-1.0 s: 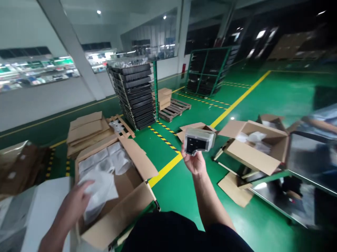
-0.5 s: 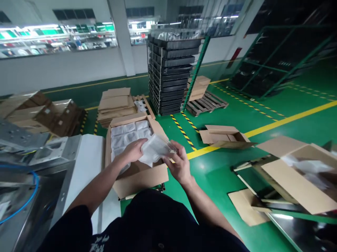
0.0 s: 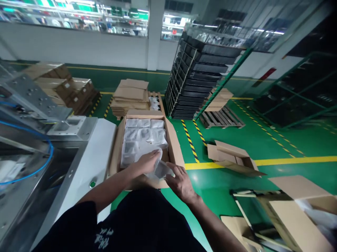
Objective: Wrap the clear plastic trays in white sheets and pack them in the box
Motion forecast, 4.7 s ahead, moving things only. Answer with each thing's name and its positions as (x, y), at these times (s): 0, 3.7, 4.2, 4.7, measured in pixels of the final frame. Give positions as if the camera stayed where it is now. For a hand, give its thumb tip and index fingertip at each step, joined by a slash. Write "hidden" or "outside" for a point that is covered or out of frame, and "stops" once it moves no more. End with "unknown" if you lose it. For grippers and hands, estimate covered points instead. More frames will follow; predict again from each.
white wrapping sheet: (153, 164) (144, 150) stops
left hand: (151, 162)/(161, 153) (133, 165)/(132, 161) (137, 173)/(138, 167) (136, 174)/(138, 170)
right hand: (168, 174)/(167, 178) (144, 154)/(148, 146) (140, 155)/(143, 149) (156, 174)/(157, 168)

